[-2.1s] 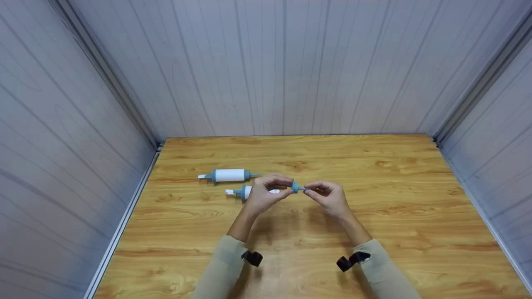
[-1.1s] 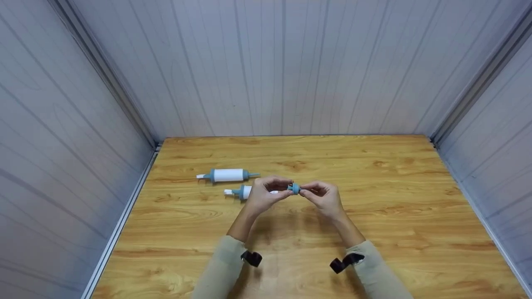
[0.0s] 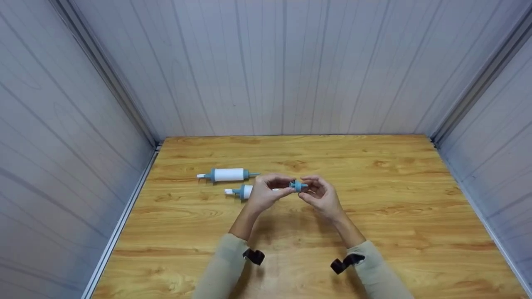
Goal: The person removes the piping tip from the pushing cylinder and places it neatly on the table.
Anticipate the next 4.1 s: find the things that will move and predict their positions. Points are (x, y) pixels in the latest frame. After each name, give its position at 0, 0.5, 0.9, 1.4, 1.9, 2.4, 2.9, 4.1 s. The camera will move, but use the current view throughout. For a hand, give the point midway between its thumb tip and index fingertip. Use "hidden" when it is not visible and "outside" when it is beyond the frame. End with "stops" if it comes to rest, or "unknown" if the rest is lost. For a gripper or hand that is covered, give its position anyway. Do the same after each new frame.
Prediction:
teal narrow piping tip: (298, 185) (298, 186) (296, 186) (297, 187) (296, 186) (299, 184) (309, 178) (322, 178)
teal screw ring: (298, 187) (300, 187) (301, 185) (303, 184) (309, 184) (321, 184) (338, 179) (351, 178)
left hand: (292, 183) (293, 183) (291, 183) (289, 185) (288, 184) (292, 183) (301, 177) (314, 176)
right hand: (299, 186) (299, 187) (300, 185) (302, 184) (308, 183) (320, 183) (337, 179) (350, 177)

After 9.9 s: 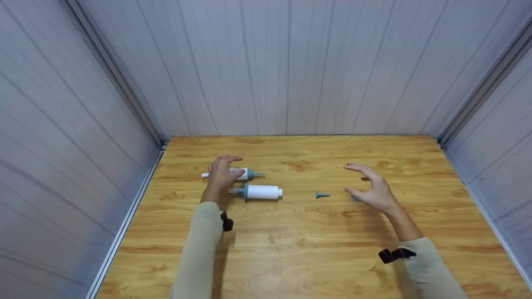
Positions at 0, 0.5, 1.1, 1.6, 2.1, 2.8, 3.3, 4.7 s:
white piping cylinder with teal plunger: (234, 174) (234, 174) (232, 175) (230, 174) (230, 169) (235, 169) (243, 177) (269, 191)
teal piping tip with screw collar: (254, 174) (254, 174) (253, 173) (251, 171) (250, 167) (257, 169) (266, 178) (294, 192)
left hand: (241, 163) (233, 170) (232, 173) (230, 172) (228, 167) (235, 168) (242, 176) (269, 191)
right hand: (343, 176) (340, 175) (340, 175) (339, 174) (337, 175) (337, 178) (335, 181) (325, 190)

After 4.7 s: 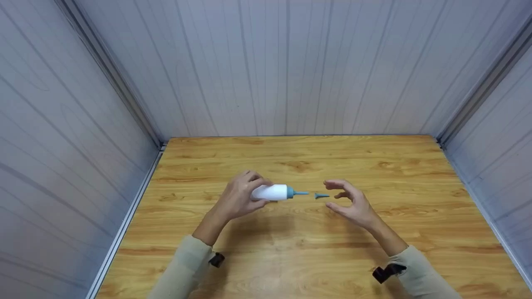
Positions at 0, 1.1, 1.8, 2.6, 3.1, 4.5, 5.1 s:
white piping cylinder with teal plunger: (268, 193) (287, 197) (294, 203) stops
teal piping tip with screw collar: (293, 193) (316, 199) (322, 205) stops
left hand: (268, 192) (288, 198) (294, 203) (292, 205) stops
right hand: (324, 191) (317, 198) (314, 202) (320, 203) (317, 203) stops

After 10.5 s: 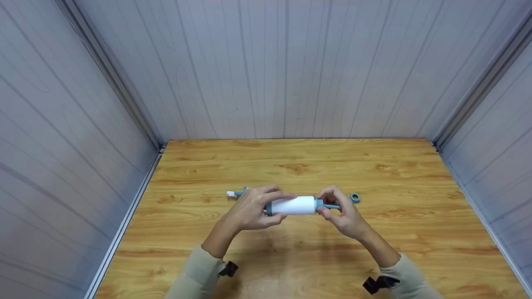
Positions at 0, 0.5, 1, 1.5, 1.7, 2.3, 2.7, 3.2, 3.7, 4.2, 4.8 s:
white piping cylinder with teal plunger: (292, 205) (292, 204) (292, 205) (291, 204) (291, 204) (291, 204) (290, 203) (291, 203) (291, 203) (290, 202) (281, 201)
left hand: (288, 204) (288, 203) (289, 204) (288, 204) (287, 203) (288, 203) (287, 202) (288, 202) (287, 203) (287, 201) (277, 200)

